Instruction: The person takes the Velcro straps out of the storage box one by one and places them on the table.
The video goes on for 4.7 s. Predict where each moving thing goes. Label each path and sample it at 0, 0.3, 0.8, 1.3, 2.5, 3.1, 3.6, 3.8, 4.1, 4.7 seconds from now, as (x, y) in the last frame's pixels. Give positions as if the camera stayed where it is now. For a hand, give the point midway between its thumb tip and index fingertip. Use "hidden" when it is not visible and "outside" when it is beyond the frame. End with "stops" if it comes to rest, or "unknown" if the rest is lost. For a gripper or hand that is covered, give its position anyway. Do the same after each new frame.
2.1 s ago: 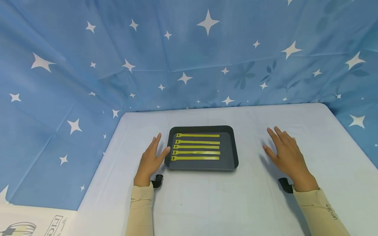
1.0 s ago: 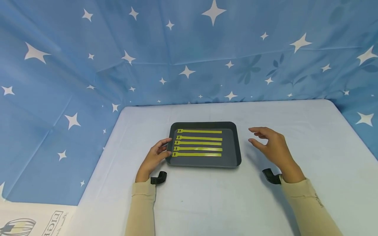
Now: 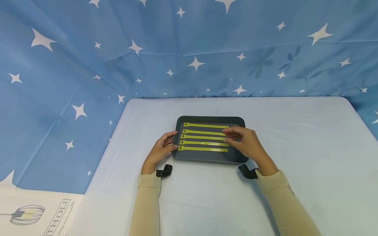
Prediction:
yellow Velcro strap: (203, 149) (203, 149) (203, 149) (202, 149) (225, 148) (256, 142) (263, 136) (262, 136) stops
right hand: (227, 137) (220, 138) (211, 143) (210, 147) (227, 143) (256, 139) (265, 133) (263, 133) (261, 135) (261, 136)

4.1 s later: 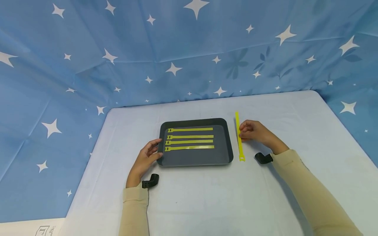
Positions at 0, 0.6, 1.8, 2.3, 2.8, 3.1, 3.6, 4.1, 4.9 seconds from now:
yellow Velcro strap: (190, 147) (190, 147) (190, 147) (190, 147) (190, 147) (190, 147) (190, 147) (190, 145) (218, 133)
right hand: (243, 134) (242, 134) (224, 125) (209, 130) (197, 136) (195, 141) (196, 147) (199, 143) (222, 128)

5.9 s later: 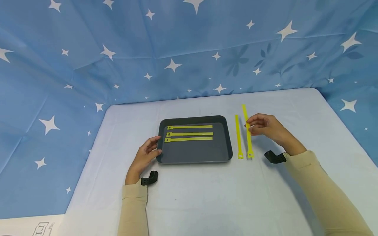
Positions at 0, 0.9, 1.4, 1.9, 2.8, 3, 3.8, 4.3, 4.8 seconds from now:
yellow Velcro strap: (248, 132) (248, 134) (248, 136) (240, 133) stops
right hand: (251, 127) (250, 131) (250, 132) (248, 126) (229, 119) (224, 119) (205, 126) (196, 133) (195, 138)

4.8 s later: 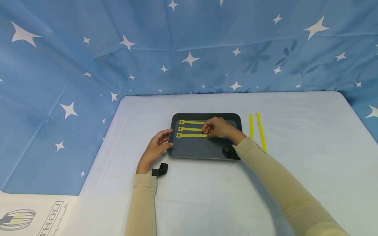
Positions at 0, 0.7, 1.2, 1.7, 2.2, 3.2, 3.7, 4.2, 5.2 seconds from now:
yellow Velcro strap: (201, 136) (213, 132) (228, 126) (248, 125) (264, 129) (273, 131) (272, 132) stops
right hand: (208, 135) (215, 125) (230, 121) (251, 119) (265, 119) (275, 128) (275, 130) (274, 123) (246, 114)

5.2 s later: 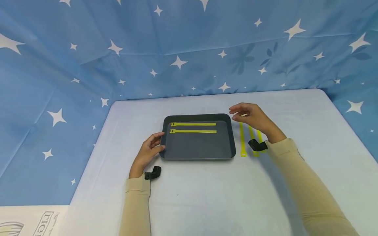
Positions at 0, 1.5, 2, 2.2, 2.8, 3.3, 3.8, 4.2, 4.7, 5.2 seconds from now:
yellow Velcro strap: (193, 131) (193, 131) (193, 131) (193, 131) (193, 132) (195, 132) (210, 130) (219, 130) (234, 131) (249, 129)
right hand: (234, 114) (205, 120) (200, 124) (199, 126) (199, 132) (200, 130) (211, 125) (221, 128) (238, 127) (251, 125)

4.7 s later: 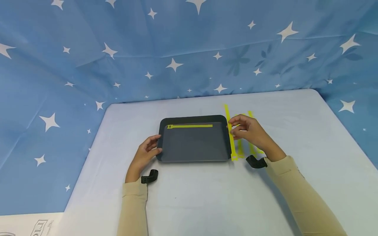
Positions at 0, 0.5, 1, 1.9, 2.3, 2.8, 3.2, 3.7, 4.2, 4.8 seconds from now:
yellow Velcro strap: (230, 132) (245, 130) (254, 130) (264, 130) (263, 130) stops
right hand: (234, 128) (247, 126) (256, 123) (265, 123) (265, 125) (264, 127) (264, 127) (263, 124) (257, 119) (245, 115)

